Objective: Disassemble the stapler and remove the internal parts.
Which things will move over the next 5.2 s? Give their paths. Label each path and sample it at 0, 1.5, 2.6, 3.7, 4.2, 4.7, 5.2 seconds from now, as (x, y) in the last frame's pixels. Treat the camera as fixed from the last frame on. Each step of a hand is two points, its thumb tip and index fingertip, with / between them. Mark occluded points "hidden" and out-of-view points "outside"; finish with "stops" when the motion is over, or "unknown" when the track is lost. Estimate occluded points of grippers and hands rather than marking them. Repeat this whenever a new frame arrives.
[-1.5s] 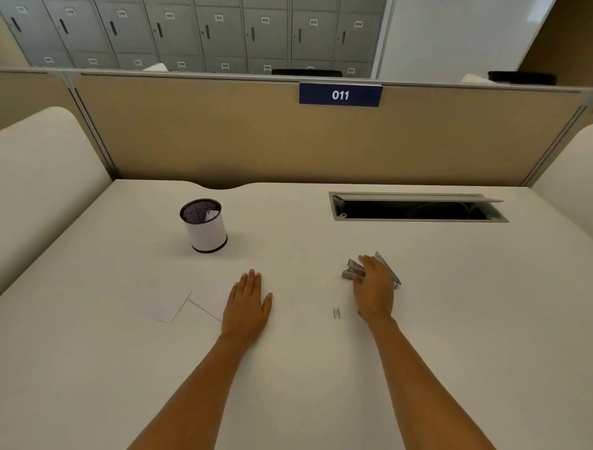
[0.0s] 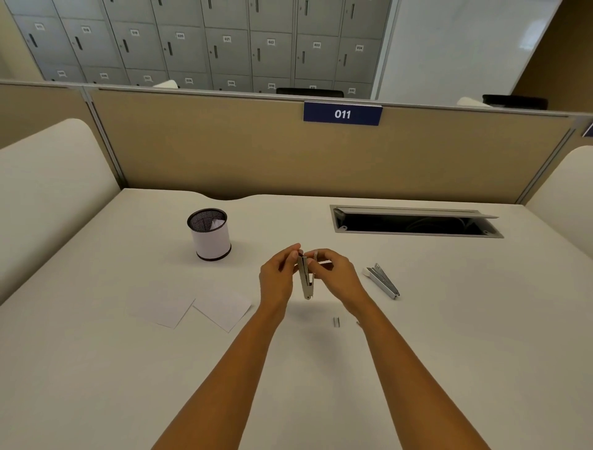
silver metal stapler: (305, 275) (309, 255) (297, 270) (305, 269) (300, 272) (309, 259) (316, 260)
left hand: (294, 253)/(296, 246) (269, 251)/(270, 247) (308, 263)/(306, 255) (310, 267)/(309, 264) (301, 258)/(312, 262) (316, 252)/(319, 242) (323, 259)/(326, 243)
right hand: (309, 257)/(307, 255) (342, 246)/(348, 243) (329, 255)/(330, 248) (310, 262)/(308, 251) (322, 257)/(316, 256) (320, 258)/(310, 254) (321, 259)/(315, 255)

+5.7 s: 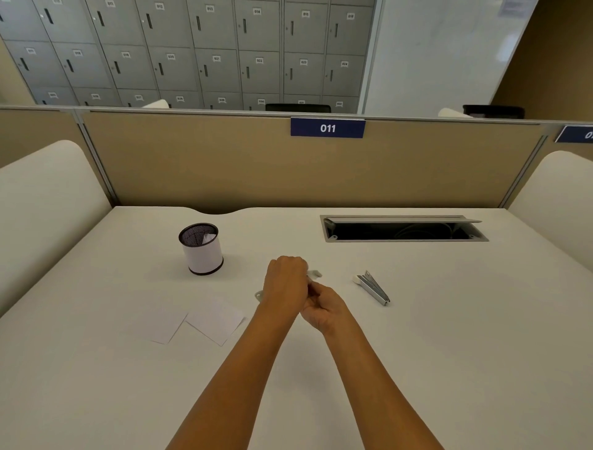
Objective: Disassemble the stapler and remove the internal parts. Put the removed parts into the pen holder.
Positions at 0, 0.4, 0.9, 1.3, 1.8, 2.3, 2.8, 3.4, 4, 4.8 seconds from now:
silver metal stapler: (296, 280) (303, 278) (301, 278) (298, 277) (287, 286) (290, 291) (271, 284) (262, 286) (261, 290) (249, 322)
silver stapler with pale trim: (373, 288) (373, 288) (373, 288) (373, 288) (373, 288) (373, 288) (373, 288) (373, 288) (364, 282) (311, 270)
left hand: (304, 273)/(301, 277) (297, 269)/(292, 277) (301, 262)/(305, 264) (295, 258)/(299, 266) (288, 272)/(295, 285) (295, 274)/(304, 286) (285, 283)/(280, 280) (270, 296)/(271, 294) (271, 300)/(271, 295) (300, 258)/(303, 259)
right hand: (303, 282)/(300, 275) (296, 280)/(289, 274) (297, 282)/(297, 262) (302, 275)/(300, 267) (287, 289)/(291, 267) (306, 270)/(302, 270) (308, 279)/(303, 274) (309, 279)/(307, 275) (357, 282)/(366, 270) (302, 275)/(314, 254)

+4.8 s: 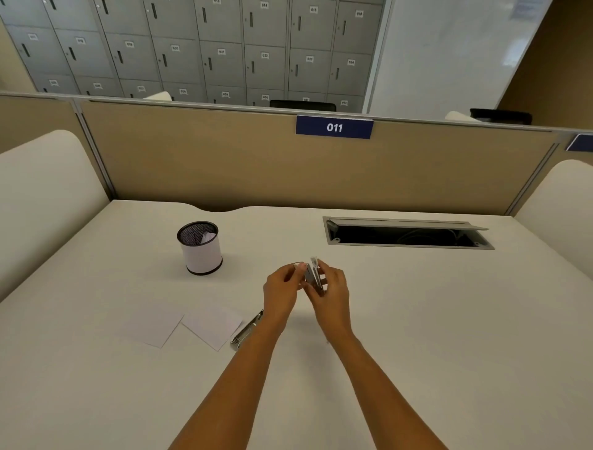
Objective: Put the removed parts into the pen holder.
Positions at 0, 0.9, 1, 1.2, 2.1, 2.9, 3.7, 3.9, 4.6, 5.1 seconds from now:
silver stapler with pale trim: (314, 276) (312, 289) (312, 286) (310, 277) (308, 271) (303, 287) (303, 296) (304, 293) (314, 282) (310, 280)
left hand: (303, 263)/(305, 263) (304, 267)/(311, 264) (305, 267)/(311, 264) (303, 263)/(300, 254) (275, 269)/(267, 257) (312, 281)/(314, 276) (307, 276)/(317, 279) (305, 273)/(316, 274) (312, 278)/(323, 264) (314, 274)/(321, 260)
right hand: (304, 280)/(317, 258) (300, 275)/(307, 269) (301, 273)/(307, 267) (301, 265)/(308, 259) (345, 259)/(345, 252) (318, 265)/(318, 260) (310, 268)/(312, 263) (320, 266)/(318, 265) (315, 282)/(307, 278) (315, 284)/(305, 282)

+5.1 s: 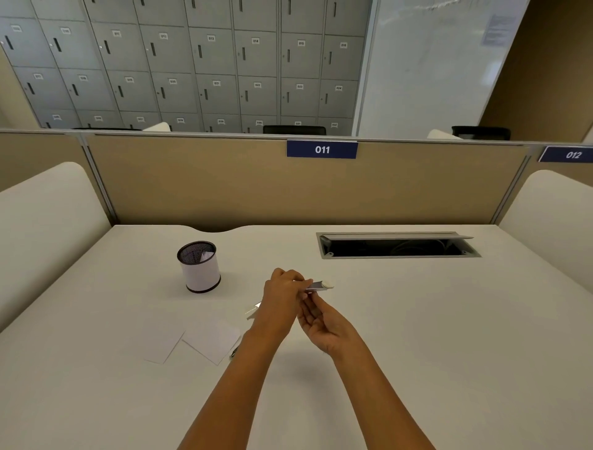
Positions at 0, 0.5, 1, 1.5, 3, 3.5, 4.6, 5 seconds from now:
silver stapler with pale trim: (302, 290) (303, 290) (303, 290) (292, 296) (275, 324) (276, 315) (265, 332) (265, 332)
short strip of staples: (299, 295) (299, 295) (299, 295) (299, 295) (299, 295) (299, 295) (272, 267) hidden
strip of staples: hidden hidden hidden hidden (315, 301) (305, 290) (274, 269) hidden
left hand: (307, 285)/(313, 272) (306, 286)/(312, 276) (305, 284)/(312, 274) (294, 282)/(298, 275) (284, 297)/(290, 310) (294, 311)/(287, 325) (270, 297)/(273, 296) (243, 293)/(244, 294)
right hand: (309, 295)/(298, 293) (308, 295)/(299, 294) (304, 300)/(299, 292) (303, 296)/(301, 288) (314, 300)/(316, 293) (312, 289)/(304, 284) (270, 261)/(268, 258) (217, 241)/(216, 239)

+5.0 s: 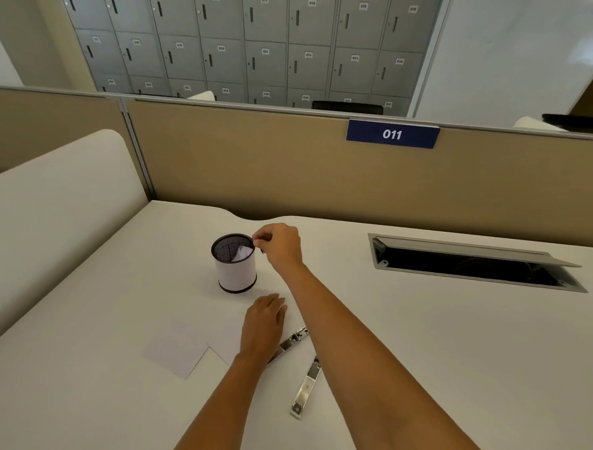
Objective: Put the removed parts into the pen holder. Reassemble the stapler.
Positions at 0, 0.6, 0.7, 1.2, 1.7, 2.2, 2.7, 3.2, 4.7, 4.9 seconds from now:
silver stapler with pale trim: (309, 382) (309, 382) (309, 382) (332, 370) (340, 358) (347, 367) (354, 372) (354, 371) (376, 387) (376, 388)
left hand: (282, 303)/(282, 302) (277, 306)/(279, 310) (286, 303)/(285, 296) (341, 357)/(326, 334) (331, 346)/(335, 350) (351, 340)/(347, 351) (353, 340)/(355, 318) (358, 346)/(356, 329) (363, 355)/(362, 346) (364, 353)/(363, 344)
right hand: (258, 239)/(257, 236) (257, 231)/(251, 229) (278, 236)/(273, 232) (359, 316)/(353, 311) (361, 332)/(361, 317) (373, 314)/(374, 308) (377, 321)/(376, 312) (384, 322)/(383, 316) (383, 345)/(369, 334) (379, 349)/(366, 330)

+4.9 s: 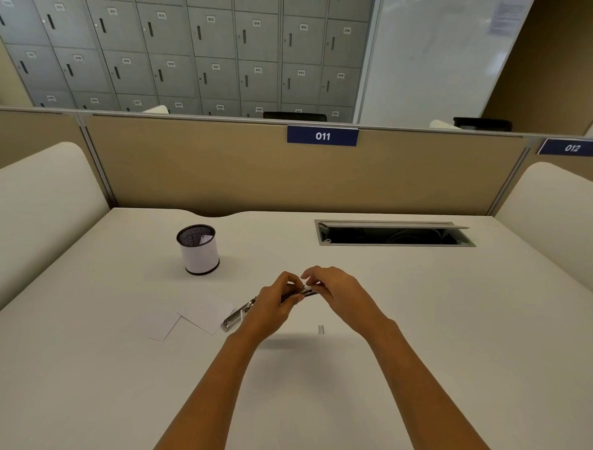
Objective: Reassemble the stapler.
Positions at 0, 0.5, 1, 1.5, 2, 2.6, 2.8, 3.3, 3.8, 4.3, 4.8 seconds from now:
silver metal stapler: (241, 314) (241, 314) (241, 314) (241, 314) (241, 314) (241, 314) (241, 314) (241, 314) (246, 309) (251, 305) (256, 301)
silver stapler with pale trim: (298, 293) (298, 290) (296, 290) (299, 289) (297, 288) (272, 288) (270, 292) (293, 299) (291, 304) (293, 293) (329, 280)
left hand: (302, 292)/(300, 285) (303, 290)/(300, 282) (305, 289)/(301, 282) (304, 286)/(302, 281) (308, 290)/(304, 279) (294, 293)/(299, 288) (298, 287)/(296, 286) (306, 288)/(302, 295) (292, 284)/(293, 295) (291, 286)/(297, 292) (263, 295)/(262, 286)
right hand: (312, 287)/(303, 276) (312, 286)/(303, 271) (309, 290)/(303, 277) (311, 282)/(304, 273) (307, 289)/(298, 271) (304, 301)/(297, 302) (304, 301)/(297, 300) (312, 280)/(312, 269) (295, 295)/(288, 279) (284, 302)/(288, 276) (313, 283)/(323, 262)

